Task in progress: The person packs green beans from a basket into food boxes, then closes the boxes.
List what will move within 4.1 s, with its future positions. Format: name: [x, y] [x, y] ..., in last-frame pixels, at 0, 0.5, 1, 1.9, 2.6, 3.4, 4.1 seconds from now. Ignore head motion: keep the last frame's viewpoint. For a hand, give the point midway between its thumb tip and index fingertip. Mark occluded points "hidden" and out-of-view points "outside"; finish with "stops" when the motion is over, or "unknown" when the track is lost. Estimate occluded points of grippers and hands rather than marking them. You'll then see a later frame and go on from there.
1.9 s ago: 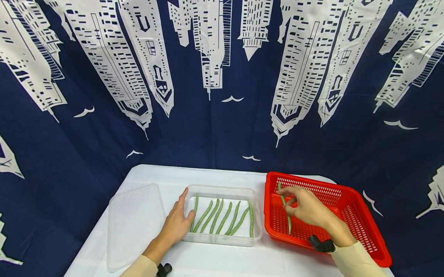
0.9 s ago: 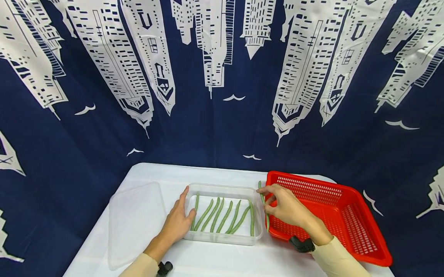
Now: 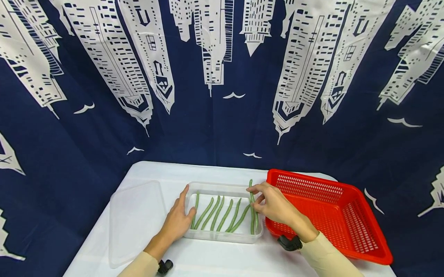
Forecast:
green bean: [253, 205] [251, 208] [243, 215] stops
left hand: [196, 196] [196, 196] [196, 196] [196, 195] [174, 195] [126, 204] [119, 211]
right hand: [254, 199] [253, 200] [253, 201] [239, 202] [201, 210] [176, 209] [157, 210]

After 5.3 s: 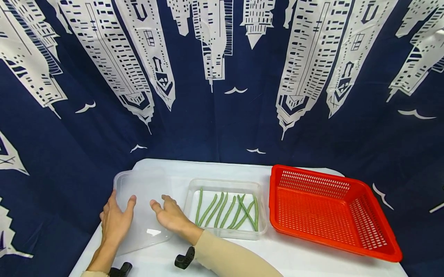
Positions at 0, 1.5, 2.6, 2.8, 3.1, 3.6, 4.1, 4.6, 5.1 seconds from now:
translucent plastic lid: [142, 209] [163, 158] [214, 151] [216, 158] [219, 167] [222, 176] [224, 178] [222, 188] [221, 195]
left hand: [128, 193] [141, 155] [185, 156] [187, 162] [191, 172] [199, 183] [205, 189] [195, 173] [189, 171]
right hand: [161, 197] [204, 157] [251, 154] [257, 159] [260, 163] [256, 173] [253, 179] [255, 179] [258, 180]

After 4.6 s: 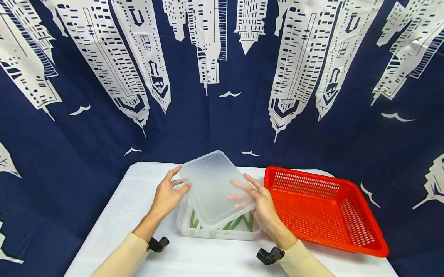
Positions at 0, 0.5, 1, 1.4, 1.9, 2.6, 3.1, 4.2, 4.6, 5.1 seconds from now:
translucent plastic lid: [217, 189] [216, 195] [209, 184] [211, 189] [216, 199] [214, 201] [213, 203] stops
left hand: [190, 175] [184, 173] [174, 176] [176, 187] [180, 200] [179, 204] [178, 208] [180, 213] [179, 214] [196, 196]
right hand: [249, 179] [252, 181] [252, 187] [249, 201] [253, 211] [252, 214] [251, 217] [254, 220] [253, 220] [243, 196]

